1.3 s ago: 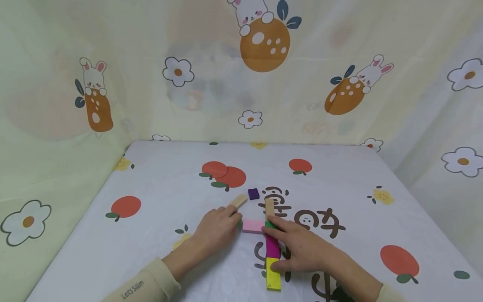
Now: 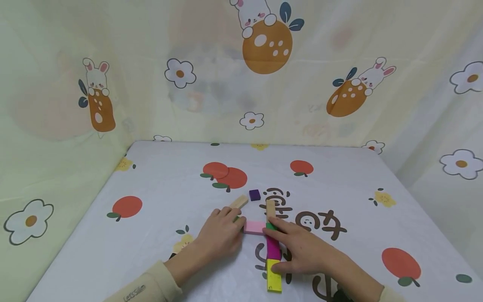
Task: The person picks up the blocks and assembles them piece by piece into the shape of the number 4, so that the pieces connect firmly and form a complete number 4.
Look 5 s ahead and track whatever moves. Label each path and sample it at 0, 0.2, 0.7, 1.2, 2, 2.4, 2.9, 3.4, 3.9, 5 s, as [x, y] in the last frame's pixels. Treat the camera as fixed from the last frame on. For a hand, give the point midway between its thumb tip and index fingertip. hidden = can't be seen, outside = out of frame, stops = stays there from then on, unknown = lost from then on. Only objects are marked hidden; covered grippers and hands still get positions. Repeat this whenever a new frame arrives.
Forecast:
left hand: [251, 226] [253, 231] [254, 236] stops
right hand: [272, 246] [272, 246] [272, 246] [269, 240] [249, 203] [241, 195] [236, 200] [237, 205] [241, 203] [248, 211]

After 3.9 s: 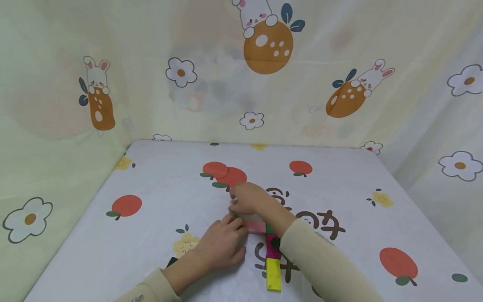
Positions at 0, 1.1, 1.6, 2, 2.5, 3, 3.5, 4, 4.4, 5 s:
right hand: [241, 202] [248, 211] [245, 207] [246, 206] [250, 195] [260, 195] [262, 198] stops

